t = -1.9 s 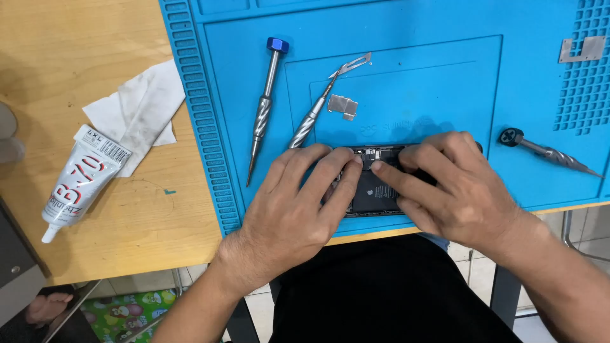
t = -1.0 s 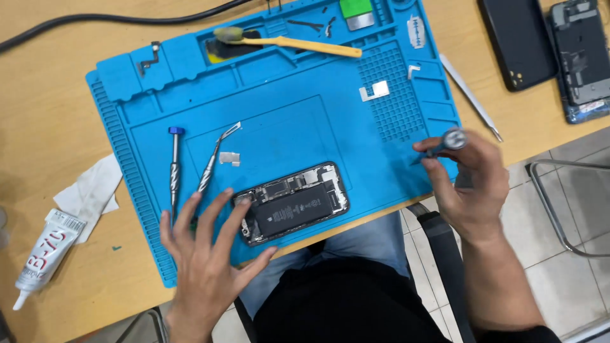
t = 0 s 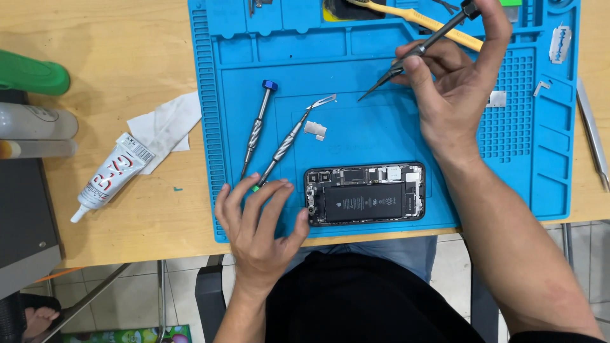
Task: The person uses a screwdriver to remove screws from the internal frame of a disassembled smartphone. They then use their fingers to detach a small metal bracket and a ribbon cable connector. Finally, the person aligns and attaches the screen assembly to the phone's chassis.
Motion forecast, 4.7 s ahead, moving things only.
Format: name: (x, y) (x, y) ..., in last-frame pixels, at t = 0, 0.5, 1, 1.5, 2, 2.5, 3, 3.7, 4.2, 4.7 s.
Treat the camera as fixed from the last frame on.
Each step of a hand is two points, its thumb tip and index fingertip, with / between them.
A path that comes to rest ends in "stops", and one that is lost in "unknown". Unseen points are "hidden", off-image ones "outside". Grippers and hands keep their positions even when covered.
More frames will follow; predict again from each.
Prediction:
black-capped precision screwdriver: (417, 51) (431, 77) (459, 213) (473, 230) (475, 183) (366, 178) (423, 164) (572, 167) (544, 170) (520, 172)
small silver metal cover plate: (315, 131) (315, 131) (315, 131) (315, 131) (315, 131) (315, 131) (315, 131) (320, 135) (301, 143) (321, 172)
left hand: (301, 206)/(293, 193) (304, 210)/(300, 200) (392, 305)/(379, 284) (402, 322)/(394, 308) (325, 234)/(307, 207) (342, 218)/(319, 179) (328, 213)/(306, 179) (313, 133)/(305, 129) (282, 140)/(284, 156) (312, 172)/(312, 172)
right hand: (408, 55)/(476, 5) (420, 75)/(510, 25) (486, 219)/(543, 145) (502, 240)/(558, 170) (450, 184)/(574, 168) (368, 179)/(408, 182) (422, 163)/(493, 159) (594, 170)/(590, 162) unknown

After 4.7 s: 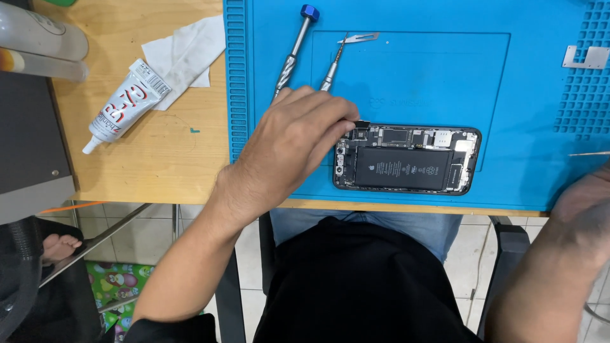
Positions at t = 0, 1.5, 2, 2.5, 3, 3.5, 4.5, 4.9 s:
black-capped precision screwdriver: (599, 153) (524, 94) stops
small silver metal cover plate: (361, 125) (319, 155) (361, 149) (372, 128) (370, 128) (357, 128) (352, 127) (350, 126)
left hand: (352, 124)/(351, 123) (308, 160)/(312, 158) (350, 150)/(358, 149) (331, 139)/(344, 128) (334, 143)/(345, 131) (338, 150)/(344, 137) stops
right hand: outside/(601, 113) (469, 141)/(480, 122) (360, 170)/(362, 161) (380, 140)/(380, 133) (378, 138)/(379, 135) (367, 140)/(367, 132) (368, 133)/(362, 130) (370, 133)/(360, 130)

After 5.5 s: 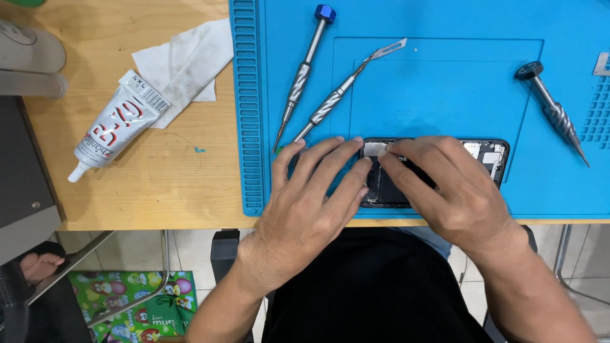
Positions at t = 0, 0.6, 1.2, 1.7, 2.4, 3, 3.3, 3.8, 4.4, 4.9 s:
black-capped precision screwdriver: (554, 111) (554, 111) (551, 114) (532, 126) (481, 158) (462, 172) (451, 175) (449, 173) (458, 178) (482, 188)
left hand: (363, 178)/(365, 163) (358, 162)/(377, 150) (371, 172)/(377, 151) (372, 173)/(378, 151) (371, 174)/(378, 148) (369, 173)/(377, 147) (369, 175)/(378, 148) (370, 176)/(377, 150) (365, 176)/(378, 150) (371, 180)/(384, 153)
right hand: (395, 155)/(386, 153) (401, 166)/(385, 150) (545, 142)/(568, 103) unknown

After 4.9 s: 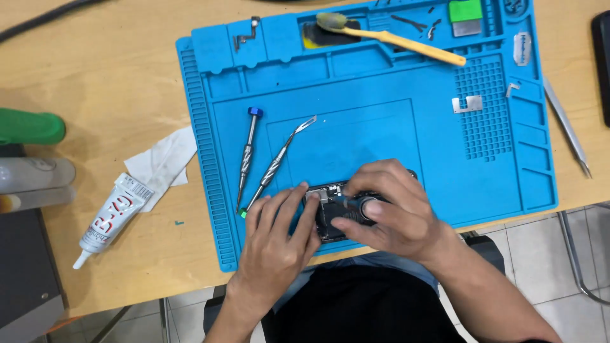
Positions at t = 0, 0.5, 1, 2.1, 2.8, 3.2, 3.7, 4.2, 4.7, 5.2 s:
black-capped precision screwdriver: (351, 204) (521, 166) (527, 170) (578, 272) (554, 253) (440, 186) (370, 185) (341, 196) (335, 202) (349, 203)
left hand: (314, 218)/(317, 195) (321, 147)/(321, 142) (313, 119)/(318, 115) (441, 287)/(436, 270) (392, 276)/(412, 245) (324, 226)/(312, 201) (329, 228)/(306, 200) (327, 232)/(306, 207) stops
right hand: (336, 216)/(366, 209) (502, 169)/(583, 165) (496, 178)/(592, 159) (554, 281)/(541, 253) (501, 258)/(541, 247) (403, 193)/(486, 184) (358, 183)/(419, 181) (334, 198)/(370, 197) (332, 207)/(359, 203) (354, 209)/(329, 195)

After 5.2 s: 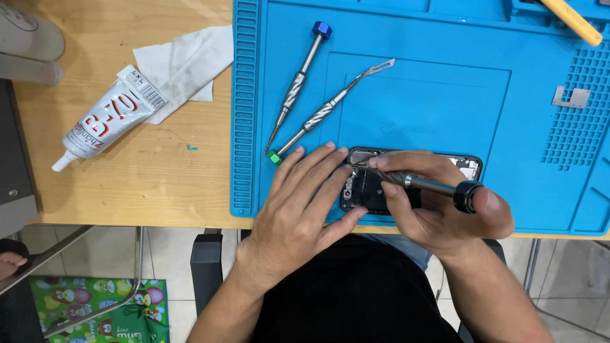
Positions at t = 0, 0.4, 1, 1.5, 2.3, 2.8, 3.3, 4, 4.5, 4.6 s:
black-capped precision screwdriver: (412, 181) (395, 195) (389, 190) (392, 196) (600, 192) outside (609, 193) outside outside outside
opened smartphone chassis: (402, 185) (402, 185) (402, 185) (402, 185) (402, 185) (402, 185) (402, 185) (426, 189) (441, 136) (433, 141)
left hand: (369, 207)/(351, 170) (368, 207)/(350, 172) (367, 208)/(351, 172) (366, 210)/(353, 175) (366, 212)/(357, 177) (367, 217)/(362, 178) (368, 241)/(362, 191) (403, 236)/(464, 160) (484, 194)/(430, 89) (452, 188)/(409, 105)
right hand: (419, 189)/(386, 164) (376, 198)/(383, 176) (377, 191)/(427, 209) (366, 194)/(415, 208) (562, 188)/outside (607, 186)/outside (602, 207)/outside outside (484, 182)/(487, 132) (486, 174)/(482, 130)

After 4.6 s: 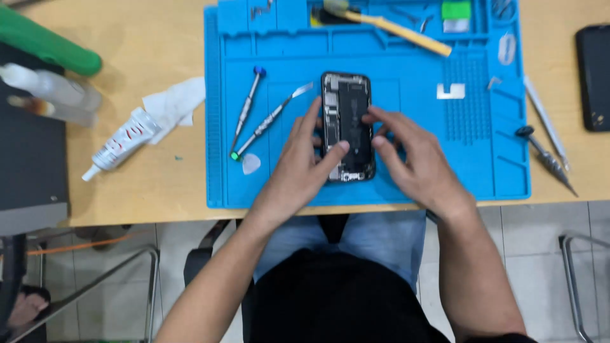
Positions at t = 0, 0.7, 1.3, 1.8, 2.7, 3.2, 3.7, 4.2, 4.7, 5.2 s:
left hand: (347, 145)/(316, 100) (352, 179)/(349, 168) (351, 172)/(348, 167) (349, 172)/(347, 169) (348, 174)/(347, 170) (347, 173)/(346, 170) (347, 175)/(345, 172) (349, 171)/(344, 169) (345, 175)/(339, 164) (346, 176)/(342, 164)
right hand: (379, 138)/(367, 108) (367, 179)/(370, 172) (369, 180)/(371, 174) (371, 184)/(372, 176) (368, 181)/(373, 178) (368, 182)/(369, 178) (370, 184)/(369, 177) (367, 183)/(365, 176) stops

